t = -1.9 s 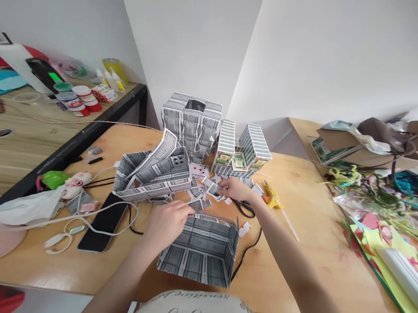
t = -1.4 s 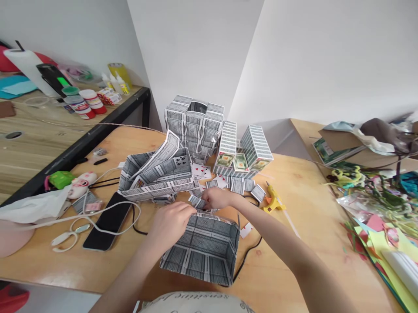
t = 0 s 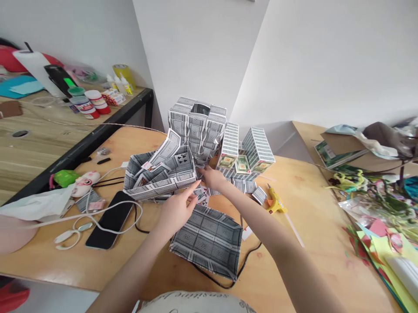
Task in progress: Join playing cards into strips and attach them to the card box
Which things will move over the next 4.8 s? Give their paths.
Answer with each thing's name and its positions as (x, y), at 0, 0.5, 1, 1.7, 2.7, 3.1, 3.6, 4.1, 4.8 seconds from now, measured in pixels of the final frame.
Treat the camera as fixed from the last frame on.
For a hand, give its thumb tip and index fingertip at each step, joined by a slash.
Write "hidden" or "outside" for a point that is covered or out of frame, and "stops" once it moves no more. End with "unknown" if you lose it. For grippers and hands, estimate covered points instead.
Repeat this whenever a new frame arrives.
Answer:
shallow rectangular playing-card box: (207, 241) (207, 241) (207, 241) (207, 241) (210, 245) (208, 228) (209, 230) stops
open playing-card basket with loose panels: (162, 171) (164, 168) (162, 167) (149, 165) (147, 169) stops
folded gray-backed playing card: (201, 172) (206, 158) (192, 185) stops
left hand: (195, 200)/(199, 182) (198, 195)/(203, 182) (171, 186)/(170, 179) (168, 178)/(175, 169) (203, 212)/(212, 209) (193, 202)/(204, 200) stops
right hand: (203, 180)/(198, 172) (215, 170)/(208, 159) (201, 166)/(186, 170) (199, 196)/(200, 191) (237, 198)/(234, 198) (213, 183)/(207, 178) (205, 170)/(206, 174) (201, 175)/(201, 174) (207, 172)/(204, 172)

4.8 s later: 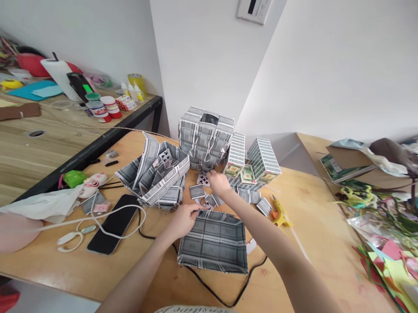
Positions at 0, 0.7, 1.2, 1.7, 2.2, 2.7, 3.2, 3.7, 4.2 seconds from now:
folded playing card: (206, 177) (213, 181) (224, 183) (220, 172) (225, 173) (232, 177) stops
left hand: (198, 212)/(208, 208) (210, 192)/(213, 172) (229, 193)/(232, 168) (226, 177)/(227, 165) (228, 173)/(232, 165) (229, 179)/(229, 167) (229, 178)/(228, 171) (229, 177)/(226, 173) (227, 177)/(225, 175)
right hand: (213, 180)/(209, 180) (220, 180)/(218, 179) (234, 182)/(229, 181) (226, 186)/(227, 178) (228, 182)/(226, 178) (232, 185)/(234, 173) (238, 181)/(236, 171) (239, 179)/(236, 174) (238, 178)/(235, 176)

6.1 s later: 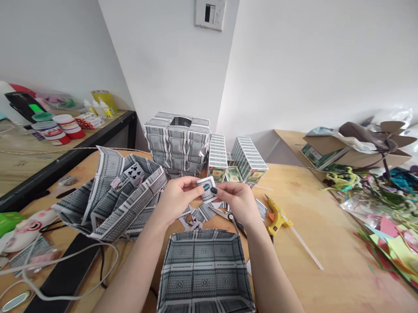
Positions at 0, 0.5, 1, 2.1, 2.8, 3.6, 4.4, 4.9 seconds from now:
folded playing card: (207, 188) (208, 193) (208, 194) (212, 193) (210, 194) (211, 197) (211, 194) (208, 192)
left hand: (206, 187)/(207, 183) (207, 191)/(210, 185) (210, 193)/(212, 188) (210, 184)/(200, 197) stops
right hand: (215, 191)/(212, 194) (213, 192)/(212, 197) (215, 195)/(213, 200) (219, 192)/(218, 197) (215, 192)/(216, 198) (215, 196)/(221, 204) (216, 191)/(221, 206) (214, 188)/(217, 203)

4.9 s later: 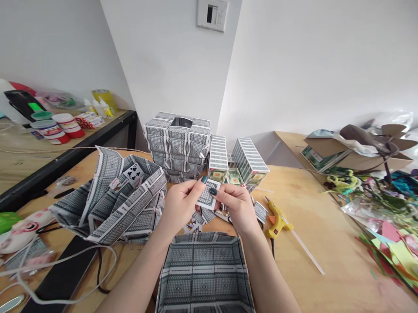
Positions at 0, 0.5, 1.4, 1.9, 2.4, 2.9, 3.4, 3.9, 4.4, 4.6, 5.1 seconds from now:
shallow rectangular playing-card box: (205, 275) (205, 275) (205, 275) (205, 275) (205, 275) (205, 275) (205, 284) (202, 266) stops
folded playing card: (209, 195) (210, 191) (216, 188) (217, 189) (222, 199) (220, 202) (254, 203) (239, 213) (228, 210) (229, 207) (226, 214)
left hand: (206, 184)/(200, 201) (208, 185)/(205, 202) (210, 186)/(208, 207) (210, 191)/(204, 212) (216, 206)/(206, 222) (212, 197)/(201, 213) (232, 244)/(233, 221) (218, 225)/(219, 223) (220, 227)/(220, 224) stops
right hand: (214, 191)/(218, 206) (216, 190)/(221, 205) (223, 186)/(226, 200) (224, 187)/(228, 201) (220, 195)/(220, 195) (224, 195)/(225, 199) (252, 206)/(246, 193) (236, 221)/(237, 204) (230, 220)/(229, 205) (231, 216)/(230, 204) (227, 224)/(227, 208)

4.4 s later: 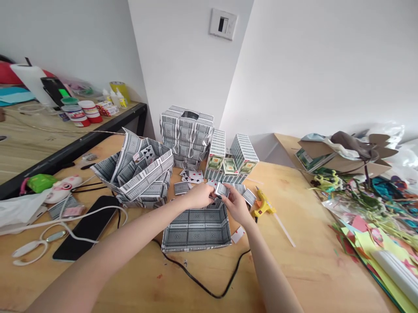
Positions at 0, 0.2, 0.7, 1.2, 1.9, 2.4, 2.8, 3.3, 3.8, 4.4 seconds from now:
right hand: (222, 197)/(222, 187) (223, 194)/(223, 186) (220, 199)/(221, 188) (227, 194)/(219, 190) (227, 195)/(220, 192) (229, 196)/(220, 193) (228, 196)/(220, 193) (229, 196)/(219, 196) (220, 194)/(214, 197) (226, 193)/(220, 191)

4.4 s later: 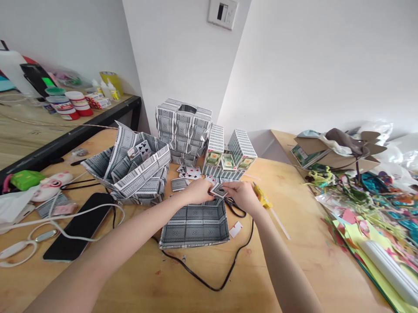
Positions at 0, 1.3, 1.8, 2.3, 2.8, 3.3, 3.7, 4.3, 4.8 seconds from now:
shallow rectangular playing-card box: (195, 223) (195, 223) (195, 223) (195, 224) (197, 226) (188, 221) (198, 236) (198, 230) (194, 229)
folded playing card: (219, 190) (213, 191) (209, 194) (206, 196) (208, 197) (214, 194) (222, 204) (218, 195) (217, 196)
left hand: (213, 198)/(211, 197) (207, 200)/(207, 197) (204, 200)/(201, 200) (201, 204)/(198, 201) (201, 200)/(202, 202) (197, 203)/(204, 190) (214, 213)/(221, 201) (208, 205)/(211, 184) (211, 207)/(217, 185)
right hand: (224, 188)/(218, 187) (218, 193)/(216, 197) (217, 196)/(215, 199) (217, 200)/(213, 197) (218, 201)/(212, 199) (221, 198)/(212, 191) (226, 199)/(228, 195) (218, 191)/(221, 187) (217, 189)/(215, 188)

